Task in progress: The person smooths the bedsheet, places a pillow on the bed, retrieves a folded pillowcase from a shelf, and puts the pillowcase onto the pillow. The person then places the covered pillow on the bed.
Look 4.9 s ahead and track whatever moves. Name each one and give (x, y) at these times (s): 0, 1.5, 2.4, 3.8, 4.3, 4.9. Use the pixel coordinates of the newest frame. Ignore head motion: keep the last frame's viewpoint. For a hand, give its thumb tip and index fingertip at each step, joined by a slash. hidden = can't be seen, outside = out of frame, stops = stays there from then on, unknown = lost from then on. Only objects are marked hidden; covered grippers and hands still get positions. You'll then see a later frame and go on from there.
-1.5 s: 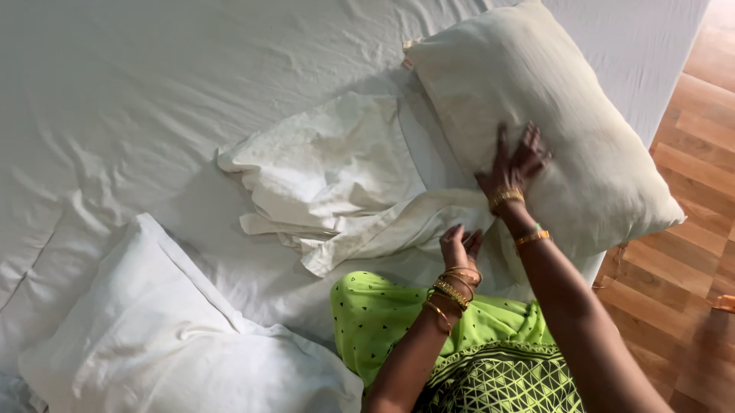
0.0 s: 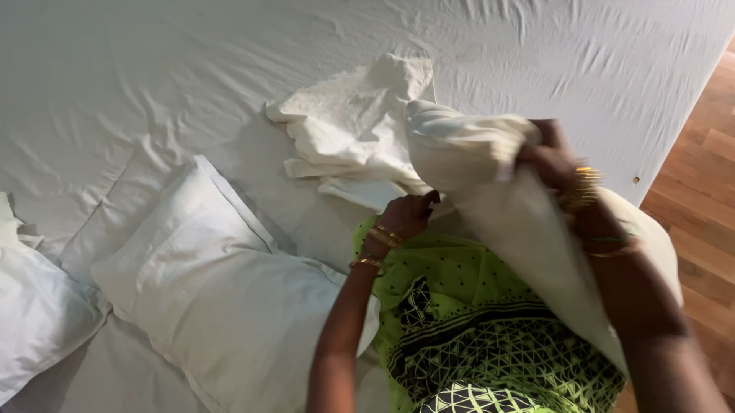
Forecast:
cream pillow: (540, 224) (567, 249) (592, 234) (573, 225) (567, 206) (530, 194)
white pillowcase: (356, 126) (434, 148) (435, 125) (417, 159) (466, 105) (447, 111)
left hand: (432, 214)/(436, 204) (383, 195)/(387, 186) (416, 170)/(413, 167) (490, 89)/(491, 80) (575, 154)/(580, 141) (428, 171)/(427, 155)
right hand: (514, 158)/(506, 146) (500, 146)/(516, 133) (503, 151)/(503, 144) (500, 153)/(512, 129) (499, 163)/(511, 131) (455, 179)/(471, 137)

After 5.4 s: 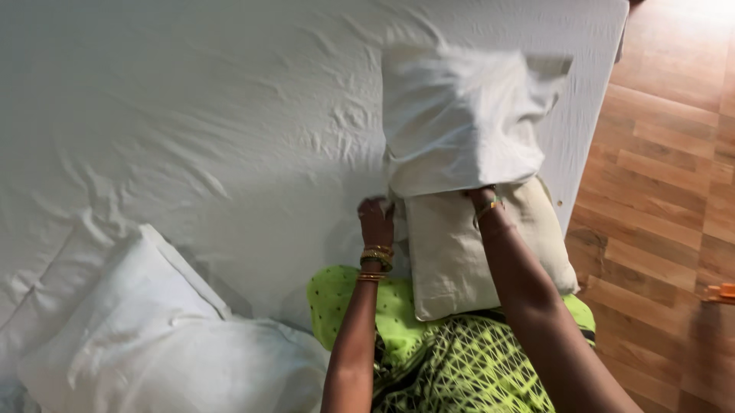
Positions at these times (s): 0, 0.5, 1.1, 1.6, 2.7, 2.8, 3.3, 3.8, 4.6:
cream pillow: (477, 218) (472, 198) (474, 159) (468, 172) (472, 151) (489, 159) (525, 163) (527, 166) (494, 190)
white pillowcase: (465, 120) (454, 102) (448, 69) (468, 77) (515, 100) (534, 105) (577, 115) (578, 116) (527, 137)
left hand: (395, 205)/(383, 194) (408, 230)/(407, 208) (405, 242)/(412, 227) (430, 217)/(433, 217) (472, 226)/(483, 215) (482, 231)/(504, 227) (515, 232)/(534, 228) (471, 201)/(473, 185) (472, 248)/(466, 212)
right hand: (415, 184)/(440, 139) (456, 200)/(466, 172) (498, 109)/(506, 97) (479, 128)/(480, 122) (500, 226)/(512, 210) (503, 231)/(516, 218) (529, 245)/(525, 237) (587, 270)/(588, 256) (522, 247)/(514, 224)

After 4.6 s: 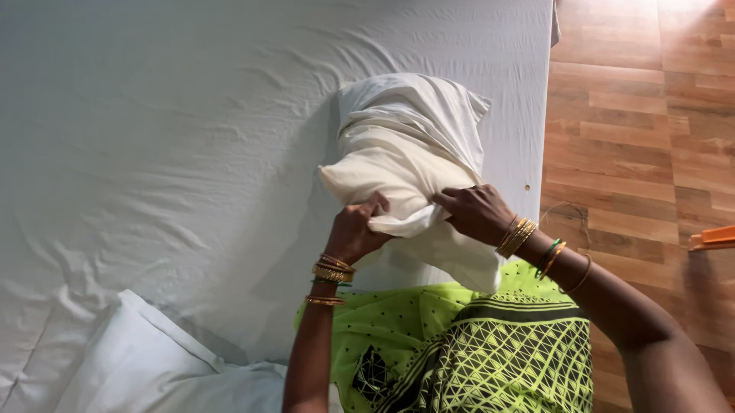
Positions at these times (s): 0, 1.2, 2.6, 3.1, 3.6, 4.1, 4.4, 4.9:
cream pillow: (402, 172) (410, 199) (416, 208) (445, 212) (442, 217) (457, 209) (443, 194) (438, 281)
white pillowcase: (413, 120) (415, 198) (416, 208) (445, 212) (442, 217) (457, 209) (443, 194) (438, 281)
left hand: (396, 227)/(383, 197) (357, 189)/(353, 170) (357, 250)/(367, 248) (430, 189)/(396, 190) (428, 195)/(403, 200) (425, 187)/(397, 197) (419, 180)/(392, 204) (393, 311)/(386, 334)
right hand: (441, 215)/(430, 197) (411, 167)/(416, 158) (461, 194)/(485, 192) (495, 171)/(510, 147) (502, 172)/(513, 166) (490, 160)/(509, 148) (471, 167)/(477, 158) (447, 229)/(437, 235)

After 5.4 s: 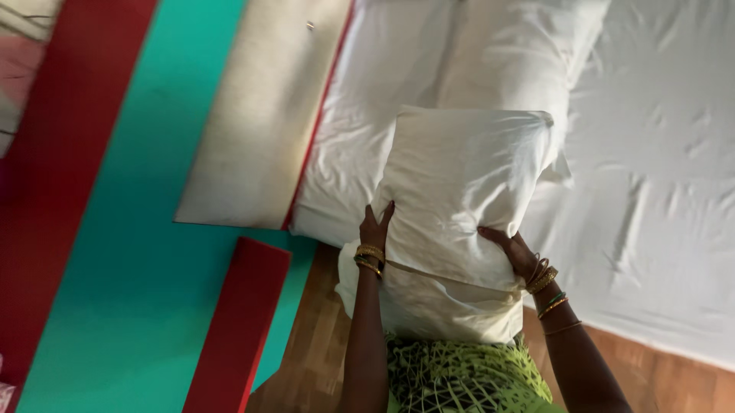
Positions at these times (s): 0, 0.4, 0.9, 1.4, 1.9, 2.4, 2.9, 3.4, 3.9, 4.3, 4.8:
cream pillow: (454, 224) (449, 148) (376, 137) (367, 130) (370, 38) (376, 68) (351, 48) stops
white pillowcase: (454, 224) (449, 148) (376, 137) (367, 130) (370, 38) (376, 68) (351, 48) stops
white pillow with flanged cover: (517, 52) (517, 52) (517, 52) (517, 52) (517, 52) (517, 52) (497, 53) (506, 74) (449, 69) (396, 87) (366, 83)
left hand: (394, 205)/(379, 207) (358, 173)/(347, 158) (358, 138)/(315, 139) (326, 108)/(312, 120) (324, 24)/(310, 27) (339, 87)/(327, 59) (456, 100)/(424, 97) (467, 120)/(445, 120) (392, 139)/(388, 130) (351, 168)/(325, 151) (367, 156)/(341, 145)
right hand: (485, 231)/(484, 221) (433, 156)/(437, 142) (397, 139)/(425, 134) (393, 120)/(400, 117) (397, 34)/(413, 28) (392, 62)/(418, 53) (486, 78)/(527, 63) (512, 100)/(557, 100) (475, 132)/(500, 149) (398, 153)/(412, 154) (380, 154)/(390, 142)

